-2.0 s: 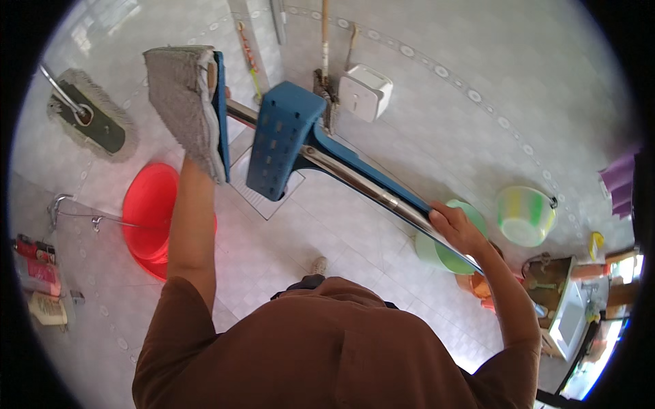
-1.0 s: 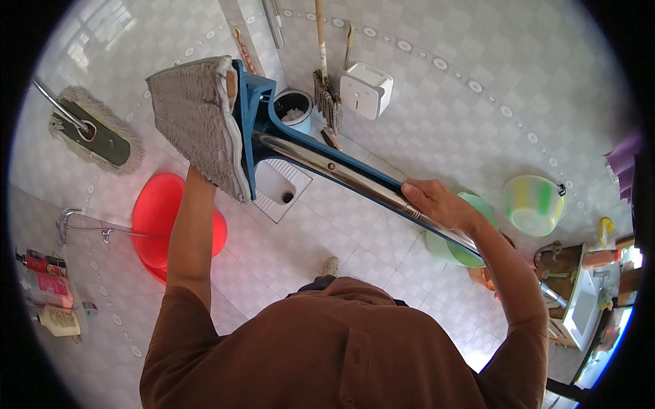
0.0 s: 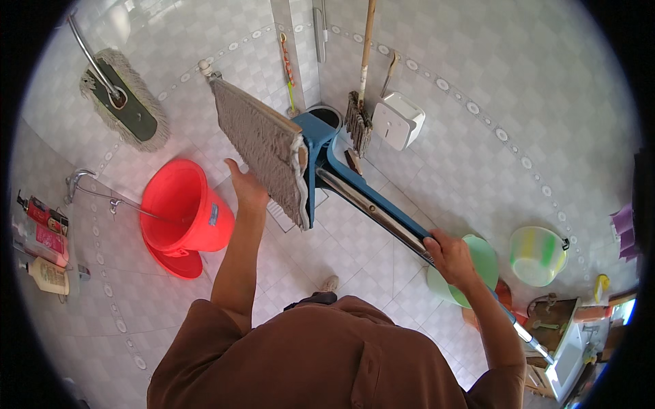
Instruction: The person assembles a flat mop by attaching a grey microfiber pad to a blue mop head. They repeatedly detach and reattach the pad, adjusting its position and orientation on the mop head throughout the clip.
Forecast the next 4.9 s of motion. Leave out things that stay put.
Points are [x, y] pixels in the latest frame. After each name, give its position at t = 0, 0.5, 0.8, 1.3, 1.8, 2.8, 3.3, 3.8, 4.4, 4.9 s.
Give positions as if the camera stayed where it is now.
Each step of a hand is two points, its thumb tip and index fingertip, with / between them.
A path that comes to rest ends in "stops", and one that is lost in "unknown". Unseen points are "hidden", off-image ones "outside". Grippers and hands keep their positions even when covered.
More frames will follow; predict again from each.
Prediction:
blue flat mop with grey pad: [325, 174] [314, 160] [319, 156] [334, 161] [327, 190] [288, 170] [255, 143] [251, 142] [237, 122] [234, 113]
left hand: [234, 152]/[264, 136] [235, 120]/[265, 106] [239, 114]/[267, 105] [278, 120]/[243, 113] [270, 158]/[255, 138] [313, 177]/[315, 180] [278, 142]/[278, 148] [263, 140]/[270, 145] [288, 150]/[289, 155] [289, 140]/[287, 147]
right hand: [428, 239]/[429, 237] [417, 240]/[416, 248] [416, 235]/[414, 247] [418, 231]/[420, 244] [402, 245]/[404, 251] [363, 252]/[367, 237] [419, 312]/[429, 309] [423, 312]/[440, 311] [429, 328]/[430, 326] [424, 315]/[432, 314]

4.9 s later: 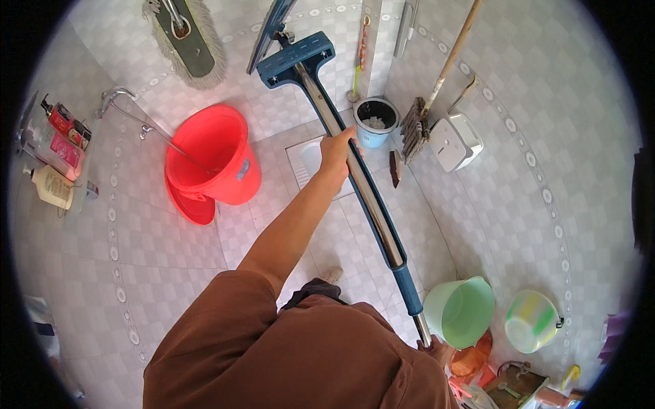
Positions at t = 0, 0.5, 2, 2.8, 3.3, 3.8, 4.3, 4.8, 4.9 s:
blue flat mop with grey pad: [306, 79] [304, 83] [335, 126] [362, 166] [353, 197] [345, 202] [355, 200] stops
left hand: [355, 126]/[349, 132] [348, 127]/[340, 134] [383, 182]/[379, 189] [363, 76]/[345, 45] [328, 113]/[326, 101] [340, 194]/[335, 178] [335, 205]/[328, 214] [308, 181]/[314, 203] [307, 182]/[311, 203]
right hand: [416, 342]/[423, 343] [421, 341]/[426, 337] [403, 311]/[424, 290] [426, 300]/[435, 286] [422, 320]/[430, 306] [407, 317]/[416, 302] [403, 318]/[411, 305] [395, 320]/[403, 307] [394, 319]/[403, 306]

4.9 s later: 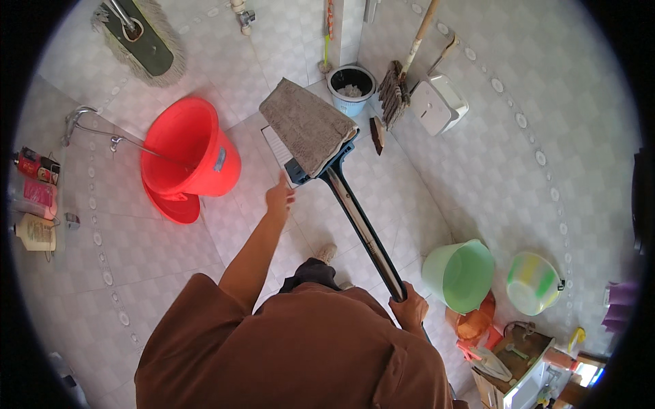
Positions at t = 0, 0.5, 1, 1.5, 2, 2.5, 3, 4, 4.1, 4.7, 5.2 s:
blue flat mop with grey pad: [334, 175] [330, 186] [343, 187] [350, 176] [363, 175] [357, 179] [358, 171] stops
left hand: [283, 166]/[292, 187] [270, 121]/[284, 120] [261, 100]/[268, 97] [281, 94]/[291, 90] [289, 81]/[295, 77] [279, 72]/[287, 66] [279, 66]/[289, 61] [277, 63]/[286, 60] [277, 63]/[286, 60] stops
right hand: [395, 297]/[402, 283] [404, 305]/[411, 291] [424, 316]/[434, 304] [414, 297]/[425, 277] [417, 303]/[429, 293] [418, 316]/[430, 303] [432, 325]/[444, 309] [424, 326]/[437, 308] stops

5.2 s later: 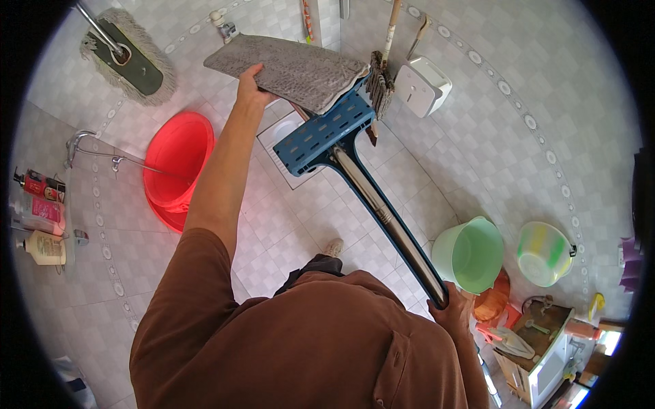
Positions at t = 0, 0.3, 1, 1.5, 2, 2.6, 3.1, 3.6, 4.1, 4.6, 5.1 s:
blue flat mop with grey pad: [341, 155] [341, 156] [348, 157] [354, 157] [351, 155] [353, 152] [356, 160] [349, 162] [357, 165] [363, 165] [363, 162]
left hand: [262, 62]/[270, 60] [261, 63]/[269, 61] [295, 78]/[299, 80] [296, 83]/[299, 82] [288, 83]/[291, 79] [300, 84]/[305, 81] [297, 83]/[301, 81] [301, 78]/[313, 75] [320, 74]/[329, 77] [323, 74]/[333, 76] [332, 75]/[339, 80]
right hand: [431, 302]/[443, 283] [430, 303]/[441, 285] [429, 302]/[440, 285] [424, 303]/[434, 285] [431, 296]/[438, 280] [411, 280]/[420, 266] [420, 288]/[429, 278] [416, 291]/[411, 284] [389, 244]/[390, 251] [391, 251]/[395, 251] [390, 240]/[395, 233]

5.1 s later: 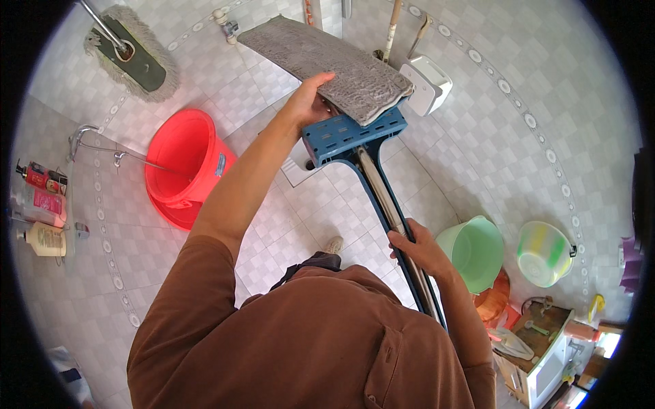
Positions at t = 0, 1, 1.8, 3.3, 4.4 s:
blue flat mop with grey pad: [364, 156] [375, 177] [385, 183] [392, 197] [381, 182]
left hand: [334, 71]/[341, 77] [356, 83]/[362, 87] [381, 105]/[383, 115] [375, 103]/[382, 101] [365, 76]/[364, 82]
right hand: [390, 234]/[395, 228] [379, 210]/[392, 180] [388, 213]/[398, 186] [412, 199]/[385, 198] [378, 238]/[388, 230]

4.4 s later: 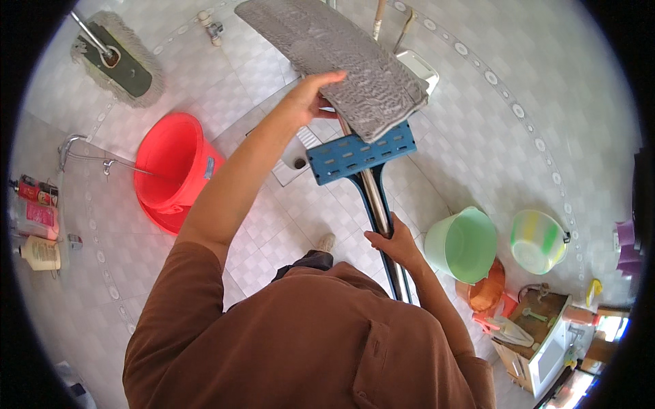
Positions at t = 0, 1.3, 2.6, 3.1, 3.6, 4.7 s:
blue flat mop with grey pad: [367, 177] [371, 198] [388, 213] [376, 203] [374, 198] [383, 205]
left hand: [345, 72]/[346, 77] [328, 93]/[331, 107] [264, 69]/[261, 67] [271, 61]/[267, 58] [290, 71]/[287, 67] [319, 63]/[312, 56]
right hand: [367, 233]/[378, 224] [379, 251]/[387, 245] [403, 257]/[411, 239] [394, 257]/[384, 251] [398, 251]/[383, 247] [389, 256]/[390, 254]

